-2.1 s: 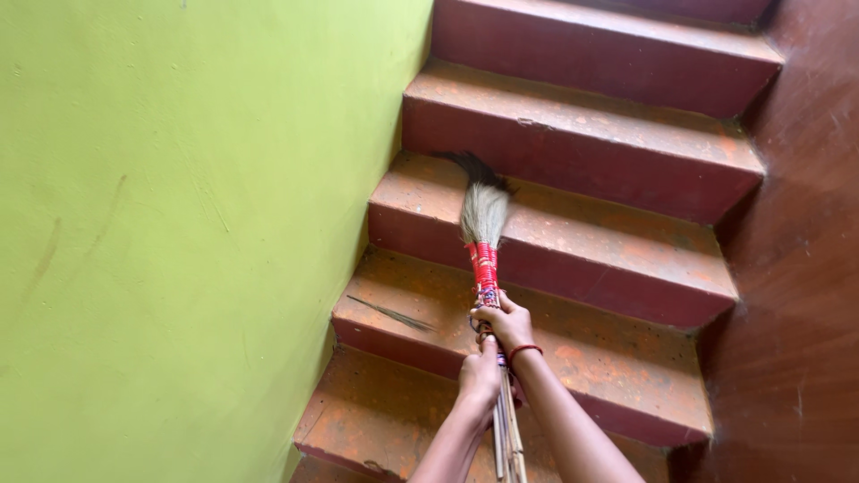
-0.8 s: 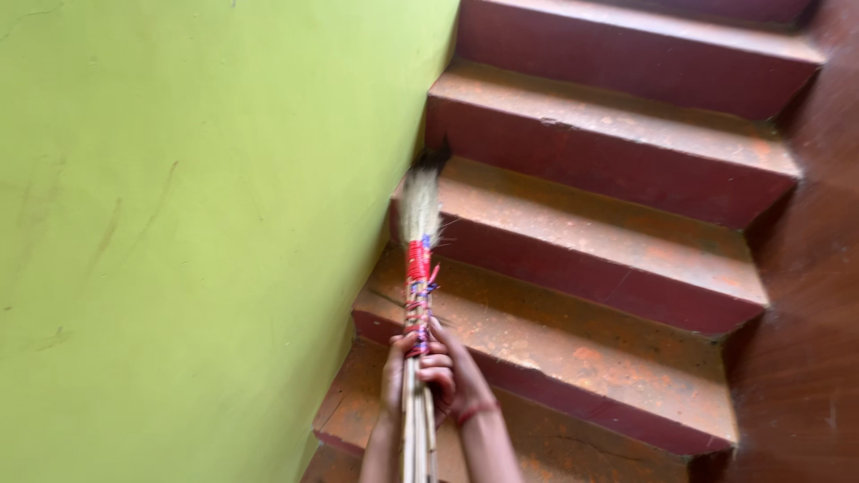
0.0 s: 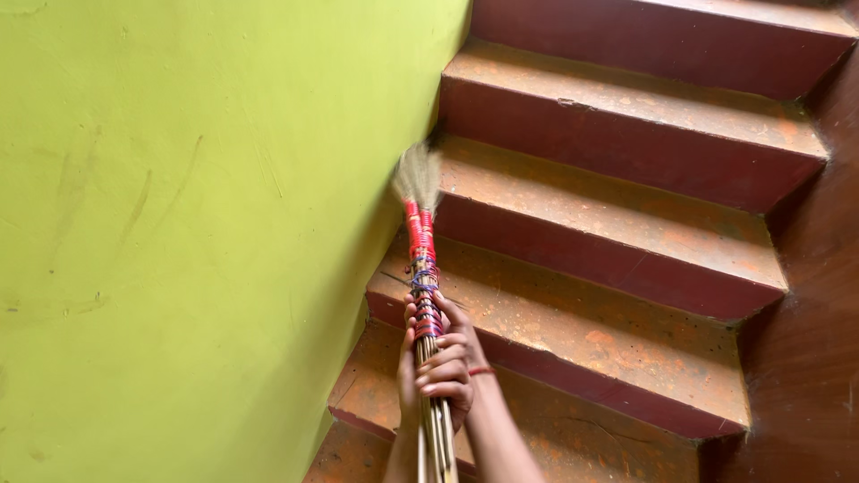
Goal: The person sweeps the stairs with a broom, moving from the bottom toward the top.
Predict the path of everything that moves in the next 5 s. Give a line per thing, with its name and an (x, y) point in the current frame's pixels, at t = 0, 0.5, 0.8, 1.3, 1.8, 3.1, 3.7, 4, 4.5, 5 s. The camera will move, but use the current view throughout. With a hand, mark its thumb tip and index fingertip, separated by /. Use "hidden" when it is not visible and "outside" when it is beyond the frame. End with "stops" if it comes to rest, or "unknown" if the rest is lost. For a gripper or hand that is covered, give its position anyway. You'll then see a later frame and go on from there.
grass broom with red binding: (421, 252) (454, 268) (417, 252) (504, 293) (446, 243) (447, 275) (436, 264) (421, 258) (564, 286) (634, 323)
left hand: (407, 327)/(433, 343) (413, 335)/(433, 373) (424, 328)/(431, 357) (472, 365)/(469, 397) (436, 332)/(455, 353) (451, 331)/(458, 339) (398, 337)/(413, 355) (420, 304)/(439, 337) (544, 330)/(552, 363) (568, 382)/(575, 411)
right hand: (436, 291)/(411, 299) (435, 308)/(428, 310) (409, 306)/(424, 263) (473, 333)/(509, 308) (431, 285)/(443, 269) (436, 309)/(444, 293) (405, 308)/(425, 286) (412, 297)/(429, 270) (538, 316)/(555, 301) (580, 360)/(613, 344)

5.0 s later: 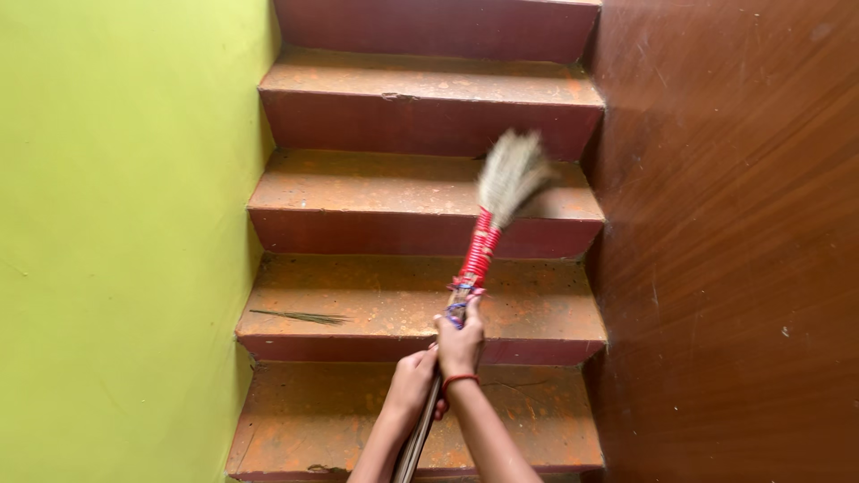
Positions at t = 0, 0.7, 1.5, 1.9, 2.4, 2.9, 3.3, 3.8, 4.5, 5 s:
grass broom with red binding: (472, 272) (324, 287) (502, 277) (479, 267) (577, 313) (594, 312) (497, 318) (401, 328) (366, 297) (376, 273)
left hand: (431, 344)/(445, 367) (333, 350)/(352, 366) (479, 331)/(476, 359) (453, 330)/(461, 358) (551, 362)/(553, 405) (575, 378)/(576, 407) (478, 390)/(494, 419) (407, 428)/(404, 425) (367, 367)/(386, 393) (329, 341)/(354, 362)
right hand: (440, 320)/(465, 296) (319, 338)/(337, 303) (475, 311)/(492, 295) (452, 307)/(473, 286) (542, 347)/(560, 328) (566, 355)/(581, 333) (475, 366)/(495, 339) (396, 403)/(418, 359) (361, 352)/(378, 313) (393, 327)/(392, 300)

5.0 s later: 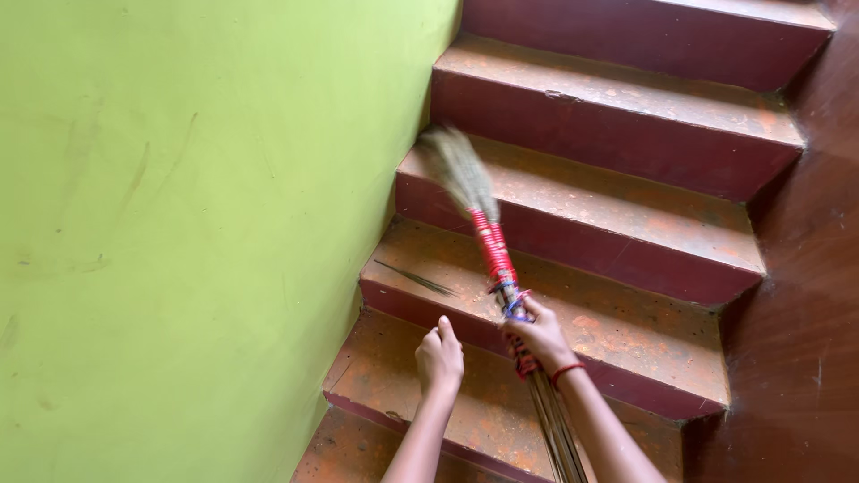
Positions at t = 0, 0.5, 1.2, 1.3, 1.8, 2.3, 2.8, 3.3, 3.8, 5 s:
grass broom with red binding: (501, 268) (512, 320) (461, 295) (466, 301) (472, 294) (476, 387) (571, 347) (565, 313) (423, 304) (369, 169)
left hand: (443, 318)/(457, 345) (443, 342)/(455, 372) (454, 304)/(477, 326) (446, 308)/(464, 327) (471, 335)/(492, 344) (509, 406)/(519, 417) (573, 404)/(579, 411) (545, 371)/(550, 368) (434, 370)/(434, 374) (353, 261)/(350, 254)
right hand: (505, 325)/(507, 299) (543, 394)/(552, 342) (476, 351)/(473, 327) (485, 368)/(483, 332) (476, 338)/(475, 326) (509, 445)/(501, 405) (566, 421)/(590, 382) (541, 354)/(550, 341) (427, 355)/(435, 325) (349, 234)/(367, 197)

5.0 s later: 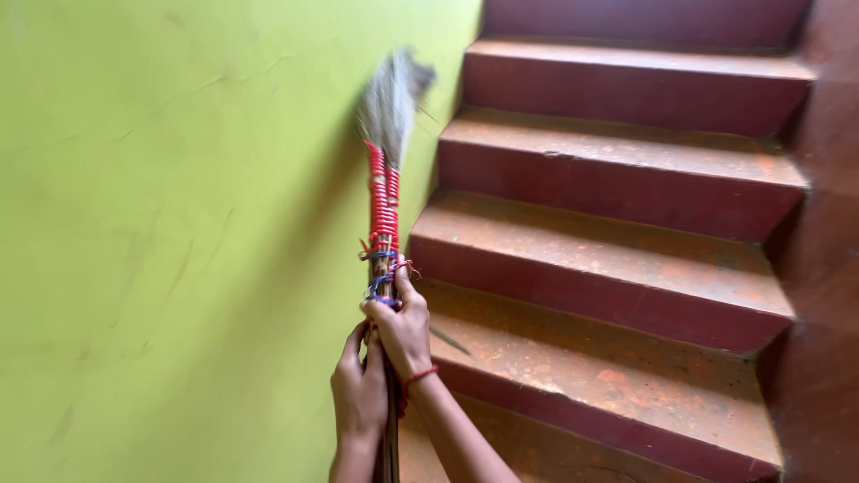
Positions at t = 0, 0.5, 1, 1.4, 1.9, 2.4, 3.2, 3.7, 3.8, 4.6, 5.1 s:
grass broom with red binding: (384, 239) (397, 303) (424, 310) (435, 324) (436, 357) (503, 390) (564, 376) (494, 356) (458, 349) (541, 296) (499, 333)
left hand: (372, 331)/(369, 321) (399, 401)/(401, 390) (434, 409)/(436, 395) (438, 409)/(452, 404) (450, 425)/(460, 438) (488, 447)/(496, 465) (520, 439)/(517, 439) (485, 424)/(487, 430) (468, 420)/(466, 421) (462, 360)/(473, 387) (513, 376)/(542, 398)
right hand: (367, 303)/(384, 265) (392, 374)/(405, 337) (425, 388)/(442, 334) (437, 390)/(449, 352) (445, 413)/(455, 367) (494, 444)/(516, 414) (528, 414)/(549, 402) (481, 406)/(490, 389) (459, 404)/(466, 375) (549, 345)/(549, 318) (517, 386)/(520, 345)

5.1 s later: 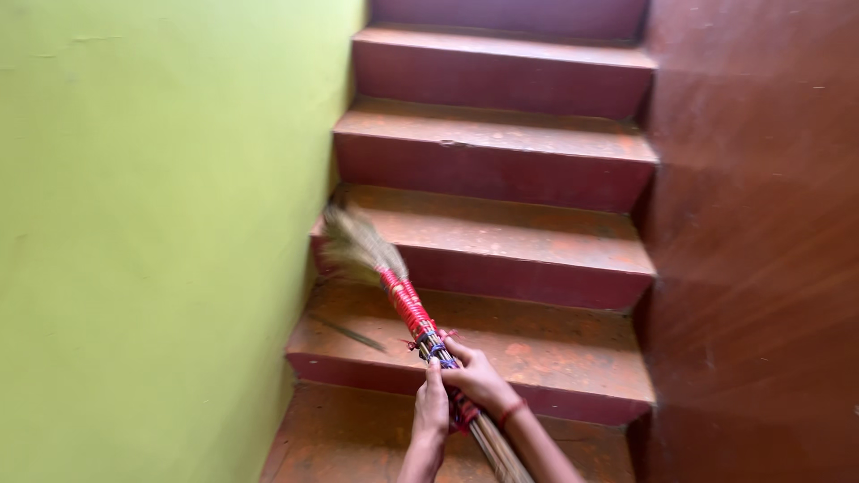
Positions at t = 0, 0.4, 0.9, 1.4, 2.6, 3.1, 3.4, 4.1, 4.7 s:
grass broom with red binding: (417, 322) (599, 350) (549, 344) (419, 320) (368, 341) (380, 365) (390, 371) (405, 357) (414, 361)
left hand: (432, 362)/(462, 379) (597, 429)/(592, 423) (539, 406)/(542, 433) (422, 372)/(425, 376) (354, 382)/(365, 390) (368, 422)/(376, 424) (383, 430)/(386, 417) (401, 387)/(411, 387) (407, 386)/(417, 393)
right hand: (437, 371)/(439, 331) (590, 371)/(586, 374) (531, 389)/(542, 366) (435, 374)/(426, 353) (360, 386)/(356, 397) (378, 422)/(373, 431) (397, 452)/(422, 417) (406, 425)/(423, 397) (409, 427)/(429, 401)

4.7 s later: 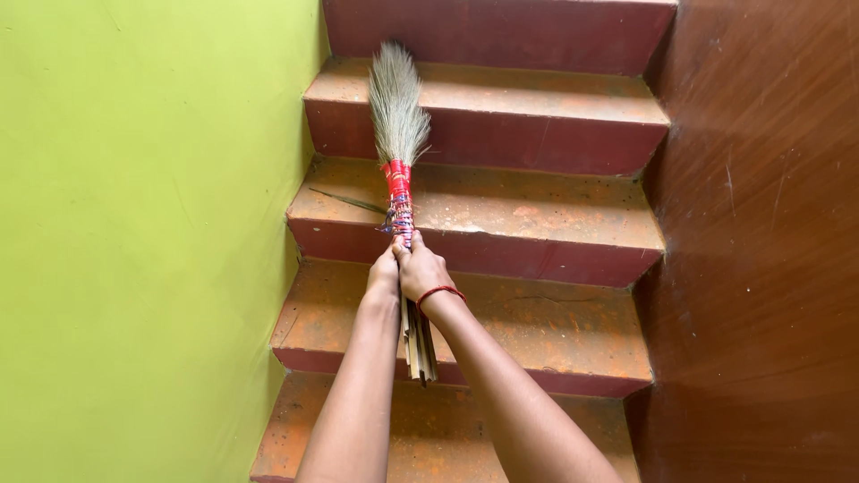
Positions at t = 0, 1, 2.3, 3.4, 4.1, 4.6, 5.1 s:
grass broom with red binding: (400, 199) (377, 329) (610, 300) (591, 307) (472, 331) (459, 330) (365, 341)
left hand: (398, 236)/(408, 242) (371, 388)/(388, 397) (612, 324)/(571, 337) (620, 351)/(618, 374) (465, 354)/(496, 367) (457, 363)/(471, 388) (391, 387)/(404, 404)
right hand: (398, 243)/(417, 229) (358, 393)/(347, 422) (592, 305)/(596, 306) (613, 346)/(603, 319) (470, 356)/(474, 344) (439, 369)/(469, 337) (399, 386)/(393, 412)

